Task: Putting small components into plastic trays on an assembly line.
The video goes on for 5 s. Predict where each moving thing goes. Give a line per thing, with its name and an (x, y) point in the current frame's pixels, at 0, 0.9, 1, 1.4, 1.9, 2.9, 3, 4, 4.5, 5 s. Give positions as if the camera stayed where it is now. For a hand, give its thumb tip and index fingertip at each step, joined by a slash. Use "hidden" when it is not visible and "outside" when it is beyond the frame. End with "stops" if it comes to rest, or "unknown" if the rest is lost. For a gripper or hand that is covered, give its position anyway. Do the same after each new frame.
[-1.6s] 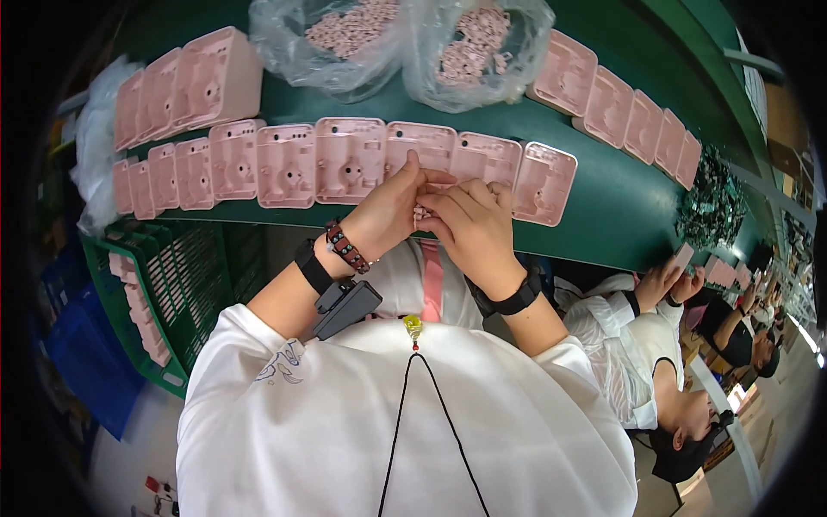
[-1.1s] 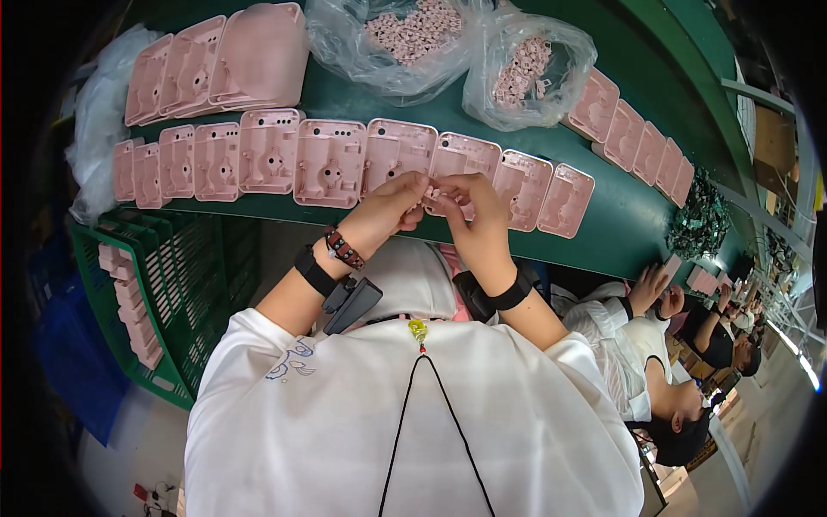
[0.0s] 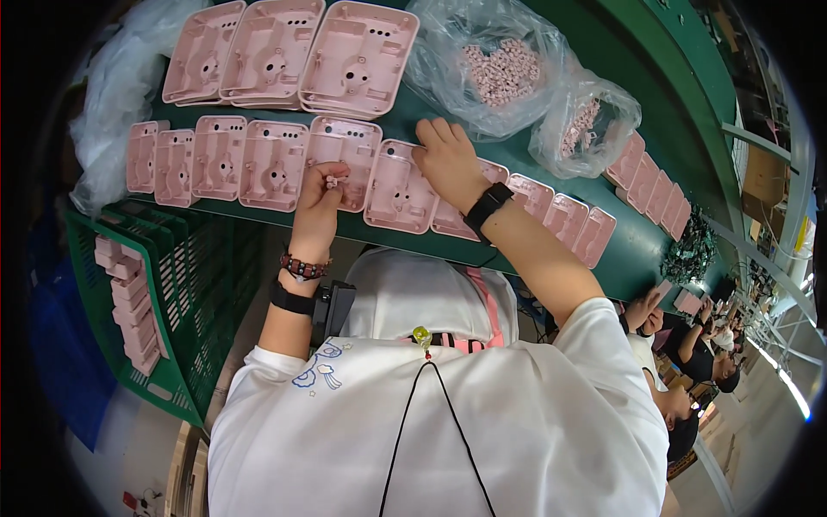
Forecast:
small pink plastic components: (333, 182) (357, 198) (355, 197) (365, 166) hidden hidden hidden hidden hidden hidden
left hand: (340, 181)/(344, 166) (368, 208)/(356, 185) (367, 210)/(355, 185) (357, 205)/(346, 187) (346, 223)/(346, 216) (355, 167)/(348, 152) (353, 160)/(345, 145) (347, 166)/(348, 144) (351, 177)/(350, 157) (423, 217)/(430, 211)
right hand: (422, 160)/(424, 156) (374, 210)/(370, 194) (370, 210)/(367, 193) (368, 177)/(369, 166) (360, 152)/(364, 152) (511, 202)/(508, 189) (522, 202)/(519, 190) (540, 183)/(539, 170) (595, 89)/(591, 80) (542, 112)/(550, 99)

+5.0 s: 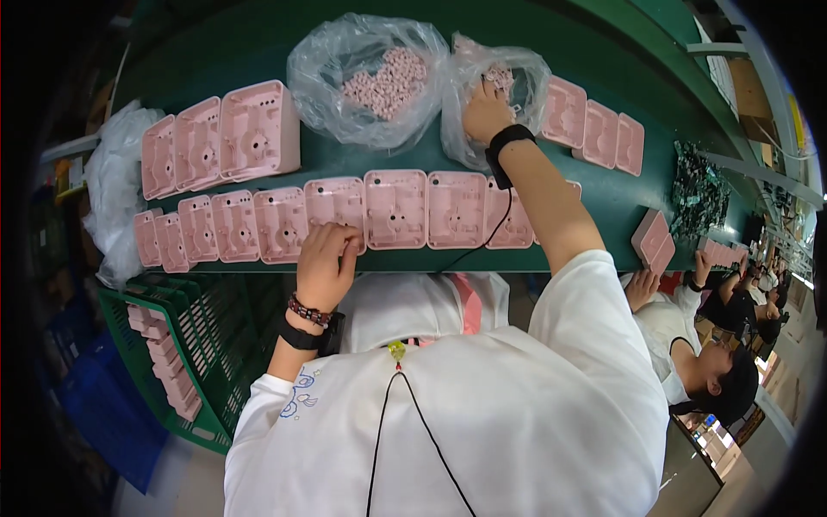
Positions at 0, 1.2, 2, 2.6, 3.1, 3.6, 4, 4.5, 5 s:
handful of small pink plastic components: (496, 80) (437, 220) (522, 278) (541, 230) hidden hidden hidden (461, 236) (463, 225)
left hand: (349, 241)/(353, 233) (441, 198)/(461, 199) (528, 216)/(542, 228) (546, 236)/(541, 250) (494, 226)/(487, 212) (482, 228)/(485, 210) (487, 224)/(484, 206) (450, 187)/(476, 203) (460, 214)/(462, 235)
right hand: (467, 104)/(472, 88) (438, 208)/(436, 198) (533, 295)/(552, 280) (556, 222)/(549, 221) (525, 203)/(527, 196) (502, 189)/(497, 185) (514, 192)/(505, 189) (468, 233)/(466, 220) (469, 233)/(469, 226)

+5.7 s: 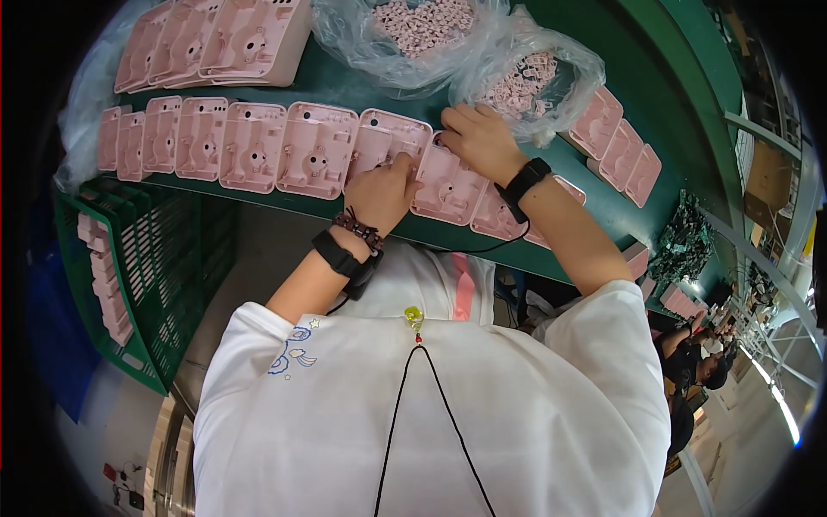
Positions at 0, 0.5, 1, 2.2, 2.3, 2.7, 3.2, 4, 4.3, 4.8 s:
handful of small pink plastic components: hidden hidden (378, 183) (370, 156) (365, 157) (347, 162) (325, 168) (322, 149) (305, 154) (277, 164)
left hand: (416, 183)/(406, 167) (418, 178)/(406, 164) (367, 129)/(406, 159) (365, 157)/(364, 173) (365, 156)/(354, 157) (364, 163)/(349, 155) (327, 128)/(345, 148) (311, 141)/(327, 164) (308, 149)/(302, 146) (300, 157)/(288, 145)
right hand: (452, 144)/(450, 140) (484, 142)/(469, 135) (390, 191)/(390, 171) (383, 162)/(379, 152) (397, 138)/(393, 132) (391, 128)/(387, 125) (367, 145)/(356, 130) (324, 153)/(326, 142) (326, 131)/(326, 125) (333, 121)/(324, 119)

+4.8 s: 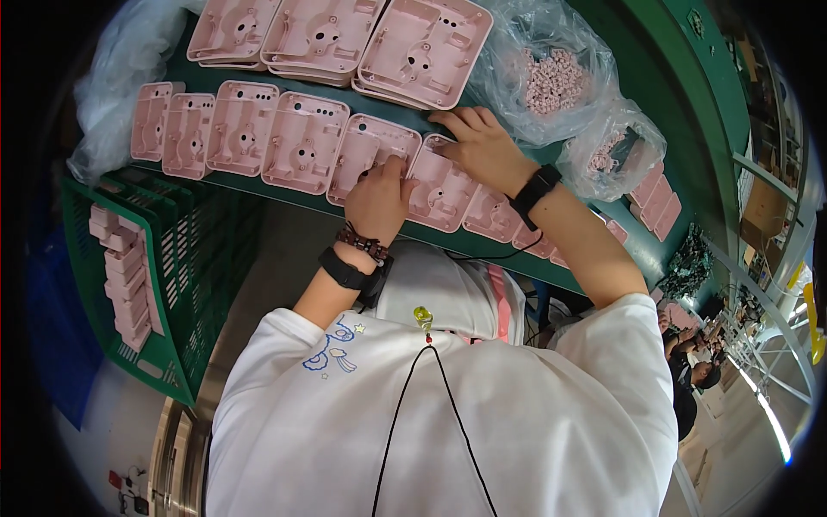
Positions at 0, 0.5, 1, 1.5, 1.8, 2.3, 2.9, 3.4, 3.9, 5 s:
pink plastic tray stack: (373, 162) (373, 162) (373, 162) (373, 162) (373, 162) (373, 162) (362, 155) (402, 168) (499, 200) (452, 185)
pink plastic tray stack: (439, 185) (439, 185) (439, 185) (439, 185) (439, 185) (439, 185) (439, 185) (440, 182) (523, 215) (524, 217)
pink plastic tray stack: (495, 207) (495, 207) (495, 207) (495, 207) (495, 207) (495, 207) (495, 207) (488, 194) (553, 224) (555, 227)
pink plastic tray stack: (539, 229) (539, 229) (539, 229) (539, 229) (539, 229) (539, 229) (539, 229) (537, 217) (586, 244) (589, 246)
pink plastic tray stack: (581, 239) (581, 239) (581, 239) hidden hidden hidden (574, 236) (558, 227) (607, 255) (629, 266)
pink plastic tray stack: (610, 243) (610, 243) (610, 243) (610, 243) (610, 243) (610, 243) (606, 247) (604, 246) (631, 269) (650, 276)
handful of small pink plastic components: (414, 194) (387, 202) (385, 173) hidden hidden hidden hidden hidden hidden hidden
left hand: (412, 182)/(399, 168) (361, 151)/(411, 140) (372, 167)/(389, 196) (375, 184)/(364, 172) (371, 195)/(363, 175) (370, 197)/(363, 175) (344, 164)/(341, 150) (329, 155)/(323, 147) (435, 185)/(424, 181) (450, 185)/(429, 183)
right hand: (454, 154)/(442, 149) (397, 199)/(401, 182) (384, 181)/(391, 176) (388, 145)/(382, 135) (380, 139)/(373, 131) (405, 147)/(384, 141) (581, 255)/(595, 247) (567, 236)/(586, 230) (580, 246)/(617, 254) (632, 264)/(637, 259)

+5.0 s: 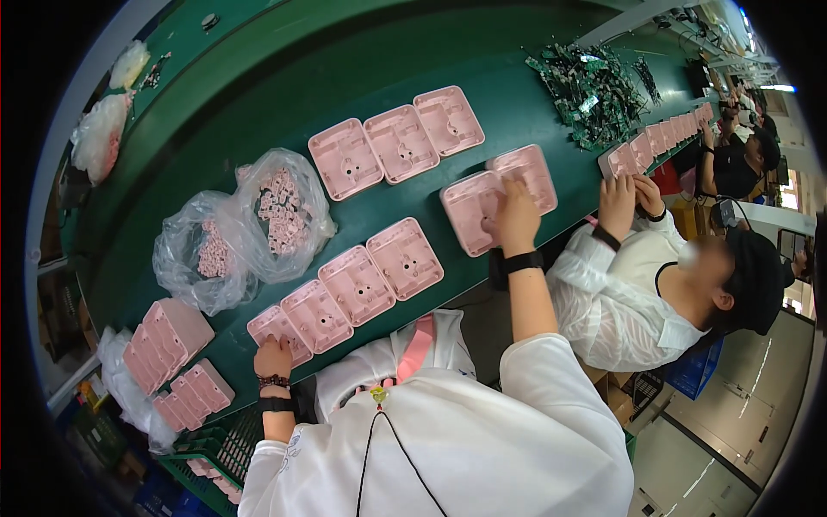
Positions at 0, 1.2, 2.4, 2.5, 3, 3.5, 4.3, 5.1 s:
pink plastic tray stack: (169, 414) (169, 414) (169, 414) (169, 414) (176, 403) (182, 400) (272, 345) (254, 359)
pink plastic tray stack: (184, 408) (184, 408) (184, 408) (184, 408) (184, 408) (201, 395) (310, 332) (295, 341)
pink plastic tray stack: (194, 394) (194, 394) (194, 394) (194, 394) (194, 394) (214, 375) (347, 297) (330, 307)
pink plastic tray stack: (211, 385) (211, 385) (211, 385) (211, 385) (211, 385) (235, 364) (393, 274) (372, 298)
pink plastic tray stack: (279, 337) (281, 338) (434, 198) (429, 203) stops
pink plastic tray stack: (317, 317) (317, 317) (475, 184) stops
pink plastic tray stack: (357, 286) (357, 286) (510, 160) stops
pink plastic tray stack: (406, 258) (406, 258) (543, 142) (547, 149) stops
pink plastic tray stack: (476, 213) (484, 102) stops
pink plastic tray stack: (526, 181) (519, 87) stops
left hand: (283, 336)/(275, 345) (287, 342)/(275, 336) (404, 243)/(400, 224) (343, 269)/(341, 261) (171, 416)/(165, 414) (181, 402)/(177, 401) (252, 353)/(250, 349) (275, 365)/(271, 357)
right hand: (500, 195)/(501, 182) (458, 206)/(460, 197) (540, 138)/(554, 129) (434, 187)/(438, 174) (253, 385)/(249, 371) (257, 368)/(260, 353) (420, 271)/(426, 262) (359, 313)/(355, 290)

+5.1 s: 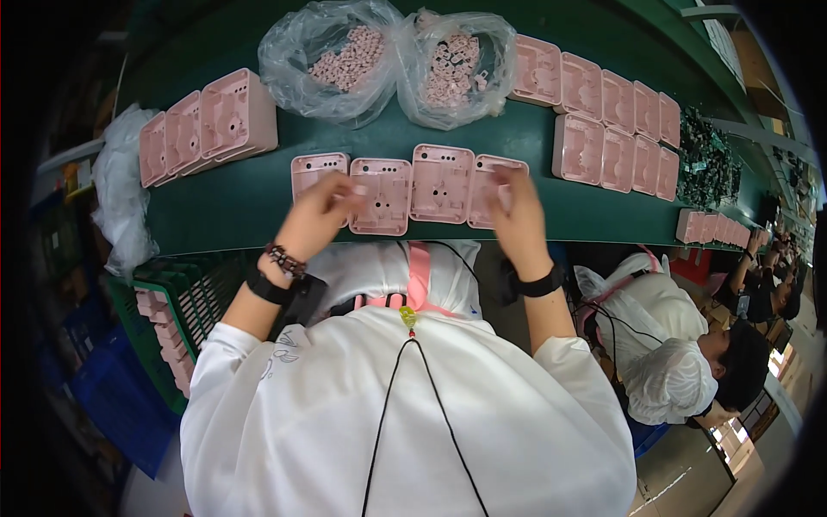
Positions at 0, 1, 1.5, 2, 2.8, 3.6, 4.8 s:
handful of small pink plastic components: (351, 193) (481, 217) hidden hidden (428, 180) hidden (369, 198)
left hand: (353, 201)/(354, 191) (477, 219)/(476, 216) (471, 201)/(462, 179) (470, 199)/(459, 184) (418, 156)/(427, 174) (415, 193)/(400, 183) (363, 168)/(383, 176)
right hand: (489, 194)/(497, 172) (498, 217)/(498, 211) (495, 169)/(488, 164) (510, 161)/(499, 158) (435, 190)/(432, 181) (439, 153)/(439, 149) (380, 202)/(376, 191)

